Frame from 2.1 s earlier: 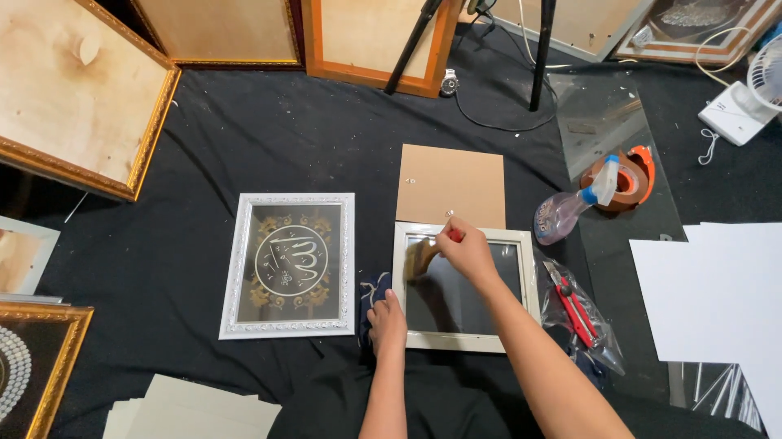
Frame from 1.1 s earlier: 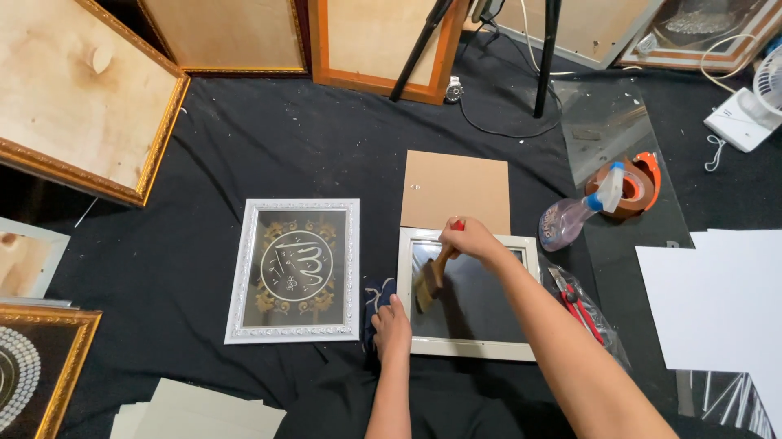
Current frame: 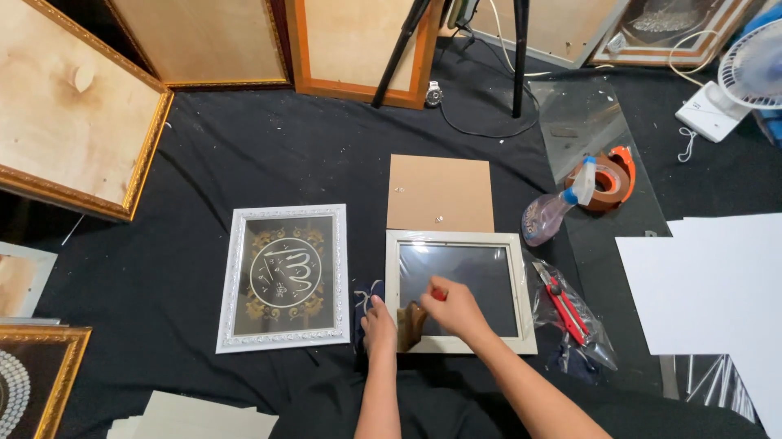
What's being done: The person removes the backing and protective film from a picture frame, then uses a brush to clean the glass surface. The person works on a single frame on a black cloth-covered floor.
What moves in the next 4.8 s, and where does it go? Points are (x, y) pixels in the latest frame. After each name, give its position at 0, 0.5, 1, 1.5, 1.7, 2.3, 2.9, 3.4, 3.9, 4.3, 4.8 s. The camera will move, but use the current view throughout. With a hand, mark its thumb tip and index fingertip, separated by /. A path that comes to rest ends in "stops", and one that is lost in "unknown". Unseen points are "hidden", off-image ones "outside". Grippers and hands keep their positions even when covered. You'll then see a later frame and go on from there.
paintbrush with red-tipped wooden handle: (419, 312) (453, 306) (521, 318) (447, 312) (421, 314) (417, 306) (500, 313) (427, 308) (443, 242) (424, 263) (426, 331)
right hand: (425, 300)/(430, 303) (463, 296)/(470, 288) (502, 301)/(505, 292) (430, 293)/(440, 290) (404, 294)/(413, 293) (408, 284)/(417, 287) (484, 298)/(489, 294) (411, 294)/(419, 293) (465, 238)/(468, 242) (439, 263)/(442, 265) (440, 321)/(451, 328)

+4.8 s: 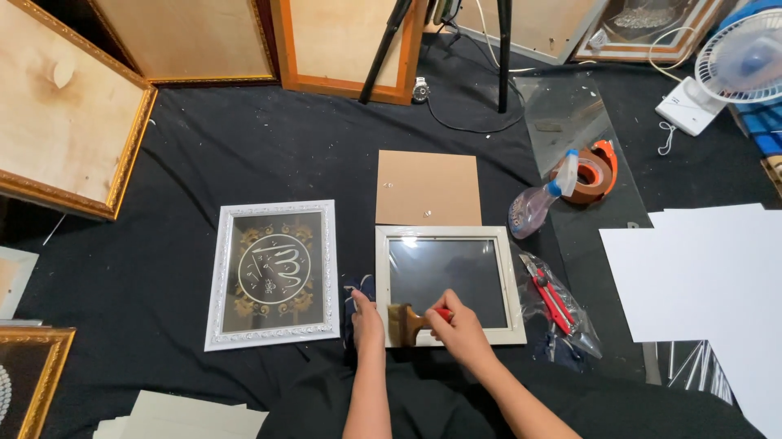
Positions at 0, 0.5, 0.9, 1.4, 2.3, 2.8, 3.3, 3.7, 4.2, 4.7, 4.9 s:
paintbrush with red-tipped wooden handle: (415, 323) (412, 258) (473, 252) (513, 237) (518, 278) (493, 288) (453, 299) (413, 323) (438, 292) (446, 274) (420, 283)
right hand: (430, 313)/(440, 320) (418, 268)/(428, 263) (486, 256)/(493, 254) (517, 232)/(518, 233) (520, 263)/(534, 284) (489, 286)/(499, 298) (443, 310)/(452, 308) (413, 333)/(428, 339) (432, 304)/(444, 308) (429, 294)/(437, 288) (427, 294)/(432, 294)

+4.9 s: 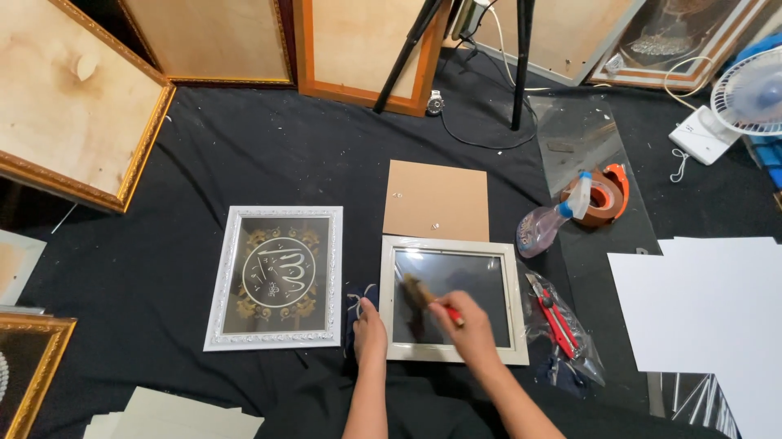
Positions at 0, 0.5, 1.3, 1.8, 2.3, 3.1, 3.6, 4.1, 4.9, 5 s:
paintbrush with red-tipped wooden handle: (426, 298) (431, 284) (413, 276) (436, 302) (413, 355) (490, 325) (456, 316) (471, 307) (458, 322) (506, 308)
right hand: (433, 309)/(438, 309) (428, 307)/(436, 305) (409, 306)/(413, 294) (439, 327)/(446, 323) (415, 373)/(423, 370) (483, 321)/(499, 335) (450, 309)/(459, 323) (470, 300)/(483, 319) (468, 330)/(468, 334) (496, 318)/(500, 315)

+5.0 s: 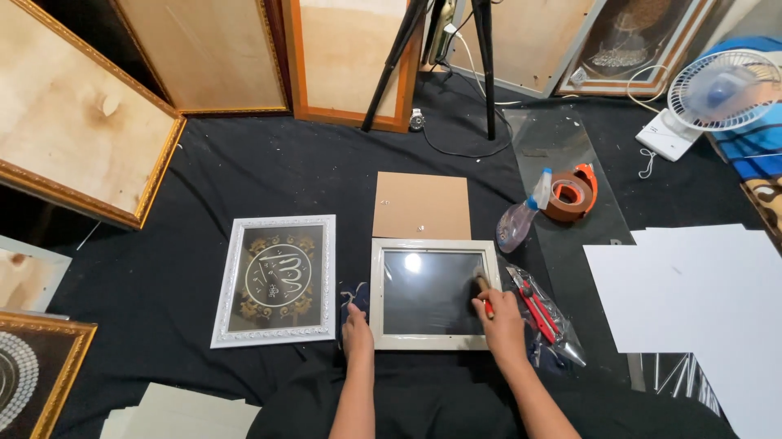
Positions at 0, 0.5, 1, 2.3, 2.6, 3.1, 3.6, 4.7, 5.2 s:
paintbrush with red-tipped wooden handle: (484, 293) (452, 277) (403, 321) (404, 266) (405, 274) (445, 281) (481, 291) (458, 273) (428, 277)
left hand: (348, 306)/(366, 313) (340, 317)/(354, 312) (340, 320)/(355, 320) (368, 315)/(370, 331) (367, 314)/(371, 331) (370, 319)/(372, 335) (367, 315)/(367, 328) (367, 310)/(372, 324) (368, 309)/(377, 329)
right hand: (475, 302)/(479, 300) (452, 294)/(451, 283) (413, 317)/(408, 310) (407, 294)/(400, 278) (415, 300)/(403, 289) (446, 309)/(443, 290) (477, 304)/(481, 293) (462, 280)/(458, 277) (437, 288)/(433, 278)

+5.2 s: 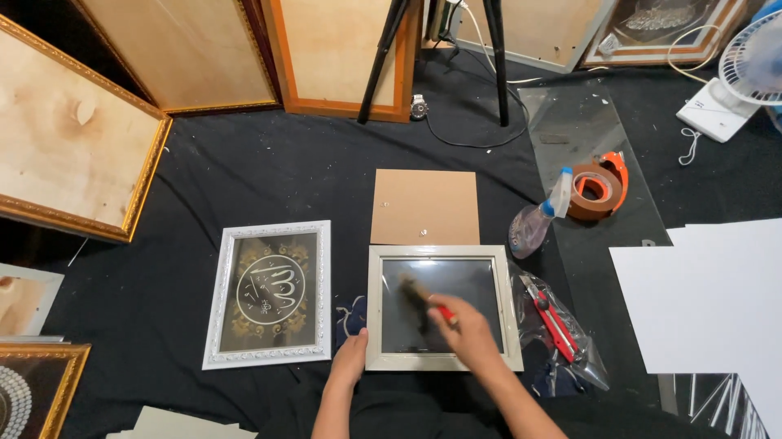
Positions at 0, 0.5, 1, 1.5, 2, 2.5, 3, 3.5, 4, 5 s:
paintbrush with red-tipped wooden handle: (424, 300) (438, 282) (425, 281) (397, 311) (435, 337) (428, 354) (463, 332) (489, 292) (468, 284) (413, 280)
left hand: (362, 328)/(374, 348) (362, 329)/(370, 344) (365, 328)/(370, 344) (356, 321)/(365, 336) stops
right hand: (433, 314)/(430, 301) (446, 306)/(440, 288) (411, 307)/(411, 292) (405, 340)/(398, 330) (429, 365)/(428, 346) (427, 371)/(427, 363) (450, 339)/(463, 348) (485, 299)/(488, 298) (464, 291)/(466, 286) (401, 302)/(402, 295)

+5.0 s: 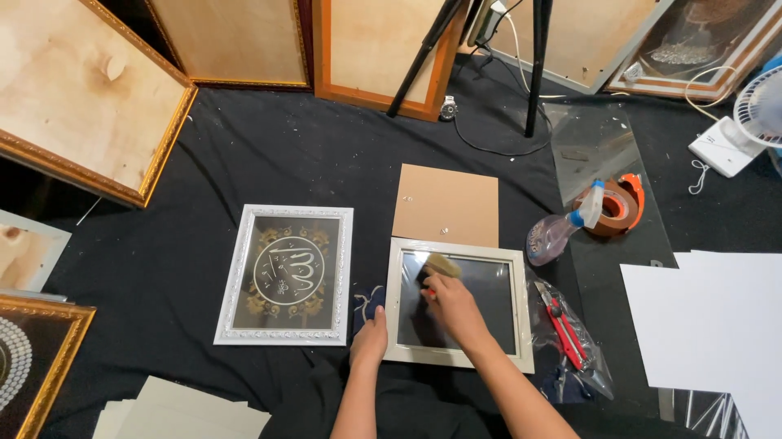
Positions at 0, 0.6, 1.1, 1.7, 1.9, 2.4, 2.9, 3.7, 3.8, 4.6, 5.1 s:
paintbrush with red-tipped wooden handle: (439, 273) (430, 290) (440, 308) (470, 325) (413, 332) (418, 337) (422, 317) (509, 274) (508, 275) (421, 298) (425, 358)
right hand: (425, 294)/(427, 287) (436, 306)/(434, 302) (442, 331)/(440, 324) (465, 329)/(473, 333) (414, 333)/(419, 334) (422, 343)/(421, 342) (419, 333)/(420, 332) (499, 289)/(498, 287) (493, 297)/(490, 297) (423, 328)/(425, 330) (437, 366)/(435, 368)

